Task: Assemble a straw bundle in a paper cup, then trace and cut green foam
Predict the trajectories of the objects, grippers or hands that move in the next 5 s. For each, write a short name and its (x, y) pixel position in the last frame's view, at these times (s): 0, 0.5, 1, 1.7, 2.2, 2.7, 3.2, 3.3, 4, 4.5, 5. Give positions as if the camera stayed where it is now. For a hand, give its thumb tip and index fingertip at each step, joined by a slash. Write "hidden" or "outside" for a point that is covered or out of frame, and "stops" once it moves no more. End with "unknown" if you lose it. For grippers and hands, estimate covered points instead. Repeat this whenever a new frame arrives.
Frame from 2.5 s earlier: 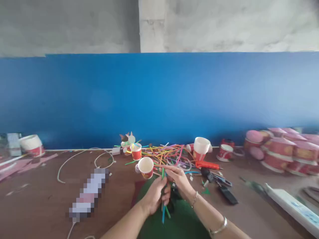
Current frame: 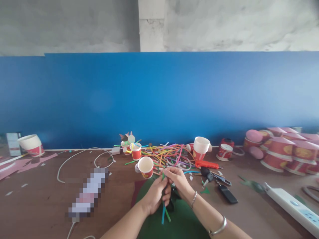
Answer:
bundle of green and blue straws: (164, 198) (162, 198) (162, 194) (157, 193) (155, 192) (154, 184) (153, 186) stops
small roll of clear tape: (138, 168) (138, 168) (138, 168) (138, 168) (151, 172) (166, 176) (165, 173) stops
empty red and white paper cup: (146, 167) (146, 168) (128, 175) stops
left hand: (169, 176)/(170, 182) (168, 176)/(166, 182) (165, 173)/(166, 181) (163, 177)/(161, 181) (161, 176)/(160, 181) (160, 172)/(160, 167) (163, 173)/(162, 173) (163, 173)/(163, 173) (161, 171)/(160, 171) (159, 170)/(159, 171) (162, 172)/(161, 172)
right hand: (163, 169)/(162, 175) (156, 172)/(151, 164) (133, 175)/(132, 174) (150, 161)/(148, 160) (147, 157)/(147, 158) (168, 173)/(167, 178) (168, 176)/(168, 181) (168, 177)/(169, 180) (166, 174)/(167, 182) (168, 176)/(166, 181) (167, 173)/(168, 182)

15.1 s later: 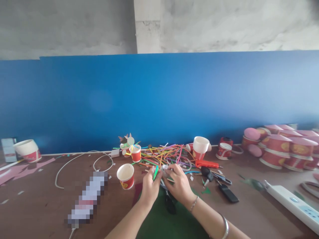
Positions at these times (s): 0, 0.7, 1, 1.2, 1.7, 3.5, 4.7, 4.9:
bundle of green and blue straws: (152, 185) (152, 185) (153, 184) (158, 187) (160, 193) hidden (158, 191) (158, 190)
small roll of clear tape: (165, 170) (169, 173) (172, 171) (174, 167) (169, 165) (173, 172) stops
left hand: (163, 172)/(161, 170) (164, 172)/(162, 168) (161, 169)/(160, 168) (162, 170)/(163, 173) (166, 175)/(169, 180) unknown
right hand: (166, 176)/(163, 174) (165, 174)/(162, 171) (169, 168)/(167, 170) (170, 165)/(169, 166) (168, 167)/(168, 163) (168, 171)/(168, 175) (169, 173)/(164, 163) (170, 173)/(164, 164)

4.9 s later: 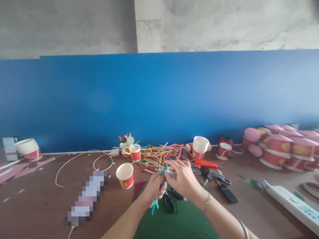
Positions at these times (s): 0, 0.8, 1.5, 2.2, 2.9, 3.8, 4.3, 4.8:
bundle of green and blue straws: (158, 190) (157, 188) (158, 188) (157, 188) (158, 188) (160, 197) (160, 197) (163, 196)
left hand: (168, 173)/(165, 179) (164, 168)/(164, 174) (164, 168)/(165, 179) (166, 169)/(164, 179) (165, 170)/(165, 179) (174, 185)/(177, 198) (174, 185)/(176, 198) (180, 189)/(179, 201)

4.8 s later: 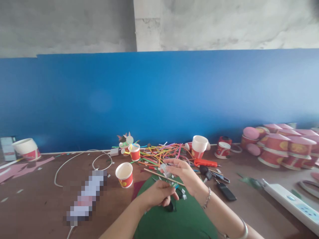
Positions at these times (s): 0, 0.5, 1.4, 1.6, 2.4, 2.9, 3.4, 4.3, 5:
bundle of green and blue straws: (162, 195) (157, 193) (155, 188) (156, 188) (157, 185) (157, 183) (153, 182) (157, 184) (155, 177)
small roll of clear tape: (164, 169) (163, 170) (164, 170) (165, 170) (169, 178) (168, 181) (166, 172) (168, 171) (166, 169)
left hand: (179, 187)/(178, 200) (171, 174)/(171, 181) (163, 171)/(164, 173) (162, 165)/(162, 171) (164, 169)/(164, 168) (164, 170)/(164, 170) (160, 167)/(160, 167) (161, 166)/(163, 165) (159, 170)/(161, 163)
right hand: (165, 166)/(163, 162) (164, 170)/(160, 162) (166, 168)/(163, 164) (166, 169)/(163, 165) (165, 168)/(164, 167) (166, 170)/(166, 170) (164, 171)/(162, 165) (166, 170)/(164, 170) (165, 170)/(162, 167)

